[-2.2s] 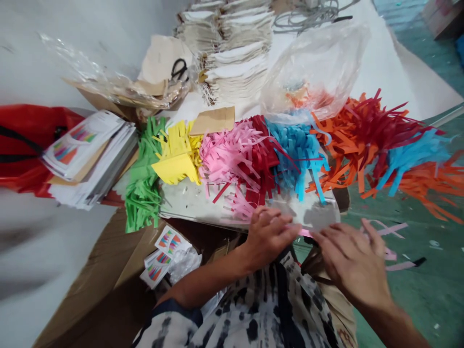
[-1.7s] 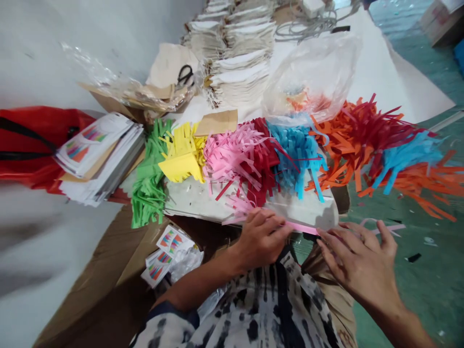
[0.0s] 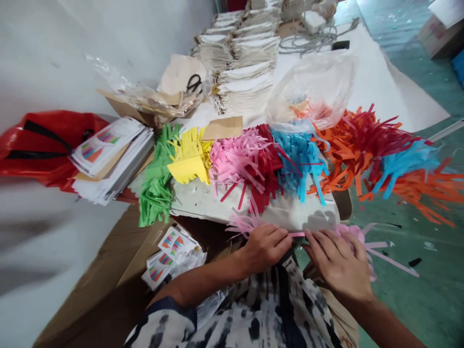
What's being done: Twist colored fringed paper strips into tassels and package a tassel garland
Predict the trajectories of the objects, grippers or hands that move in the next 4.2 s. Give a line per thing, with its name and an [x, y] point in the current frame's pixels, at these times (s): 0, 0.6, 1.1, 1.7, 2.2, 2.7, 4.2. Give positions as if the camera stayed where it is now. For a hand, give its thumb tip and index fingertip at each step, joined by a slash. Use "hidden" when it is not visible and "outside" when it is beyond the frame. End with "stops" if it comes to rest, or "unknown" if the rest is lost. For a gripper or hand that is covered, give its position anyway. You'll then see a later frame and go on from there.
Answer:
pink fringed paper tassel: [299, 235] [300, 240] [297, 250] [290, 237] [276, 229] [270, 229] [277, 239]
left hand: [291, 243]/[291, 239] [295, 248]/[295, 246] [312, 247]/[313, 254] [296, 229]/[289, 229] [281, 206]/[273, 207] [274, 198]/[274, 197] [287, 242]/[285, 225]
right hand: [311, 246]/[304, 233] [315, 249]/[305, 240] [328, 236]/[324, 234] [295, 217]/[295, 219] [278, 182]/[282, 190] [294, 121]/[296, 123] [292, 234]/[291, 234]

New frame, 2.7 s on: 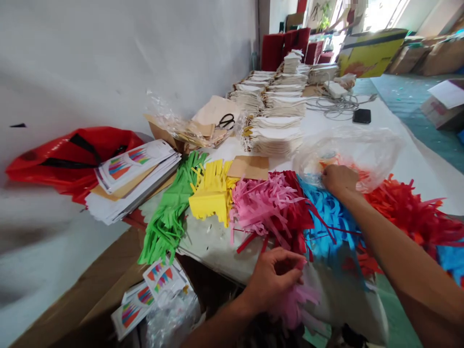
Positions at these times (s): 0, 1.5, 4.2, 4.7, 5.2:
pink fringed paper tassel: [293, 302] [305, 327] [402, 206] stops
left hand: [311, 273]/[306, 265] outside/[333, 326] unknown
right hand: [323, 175]/[324, 176] [345, 346]/[344, 345] unknown

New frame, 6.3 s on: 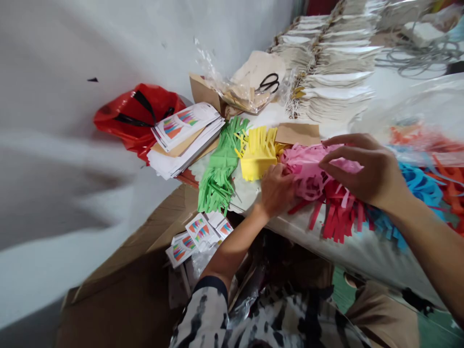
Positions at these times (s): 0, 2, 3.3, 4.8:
pink fringed paper tassel: [313, 169] hidden outside [400, 268]
left hand: [294, 180]/[294, 183] [297, 174]/[298, 174] outside/[459, 308] [379, 254]/[366, 251]

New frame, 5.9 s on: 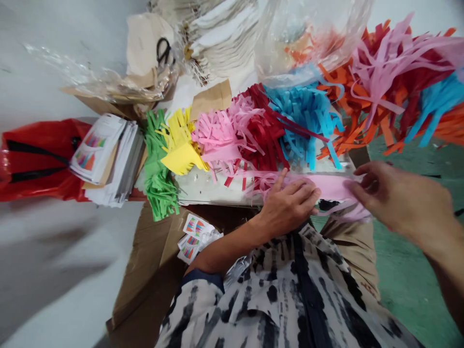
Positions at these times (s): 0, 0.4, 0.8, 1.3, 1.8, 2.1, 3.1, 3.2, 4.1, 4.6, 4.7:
pink fringed paper tassel: [330, 187] [330, 187] [333, 189] [308, 185] [325, 187] [318, 194] [317, 197] [316, 197] [324, 197] stops
left hand: [317, 208]/[321, 195] [317, 206]/[320, 196] [316, 201]/[320, 196] [281, 195]/[291, 193] [315, 207]/[321, 192] [304, 210]/[311, 201] [299, 192]/[289, 196] [299, 192]/[289, 196] [305, 208]/[312, 205] [315, 203]/[309, 197] [309, 197]/[302, 196]

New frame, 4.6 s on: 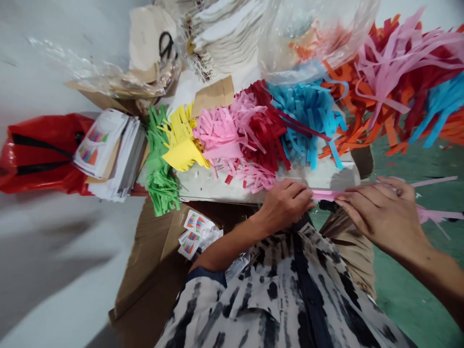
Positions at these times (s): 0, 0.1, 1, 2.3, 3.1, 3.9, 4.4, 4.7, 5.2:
pink fringed paper tassel: [324, 195] [322, 194] [318, 194] [318, 191] [316, 192] [307, 229] [313, 222] [293, 212] [267, 184]
left hand: [315, 202]/[309, 196] [310, 196]/[302, 194] [304, 196]/[312, 194] [310, 190]/[301, 189] [307, 190]/[309, 188] [334, 226]/[326, 222] [332, 216]/[319, 211] [318, 198]/[305, 189] [278, 141]/[280, 150]
right hand: [339, 200]/[340, 197] [339, 196]/[344, 196] [341, 201]/[325, 193] [336, 192]/[341, 193] [323, 193]/[324, 192] [340, 210]/[330, 204] [323, 203]/[317, 200] [315, 180]/[315, 186] [284, 46]/[316, 56]

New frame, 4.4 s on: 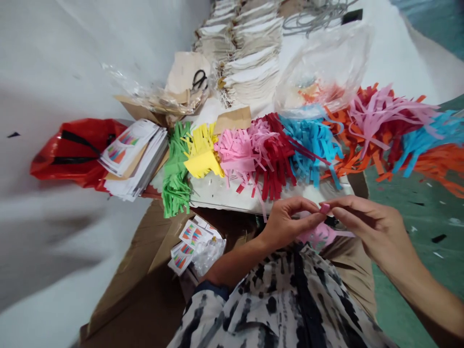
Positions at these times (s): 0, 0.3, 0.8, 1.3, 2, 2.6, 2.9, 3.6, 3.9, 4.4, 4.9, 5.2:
pink fringed paper tassel: [318, 226] [302, 215] [279, 193] [278, 193] [284, 211] [286, 215] [289, 216] [293, 225] [297, 226] [299, 231] [301, 227] [301, 199]
left hand: [334, 218]/[323, 218] [323, 202]/[311, 198] [291, 159]/[290, 167] [285, 170]/[287, 174] [297, 206]/[298, 205] [307, 218]/[302, 214] [309, 217]/[307, 210] [313, 227]/[315, 224] [325, 234]/[317, 225] [323, 233]/[317, 233] [326, 234]/[321, 228] [329, 197]/[322, 197]
right hand: [326, 209]/[321, 208] [320, 190]/[319, 196] [295, 93]/[318, 102] [290, 139]/[294, 143] [304, 202]/[303, 204] [311, 211]/[310, 213] [320, 217]/[317, 215] [323, 224]/[319, 223] [326, 225]/[323, 227] [327, 228]/[324, 228] [331, 228]/[326, 227] [331, 194]/[332, 196]

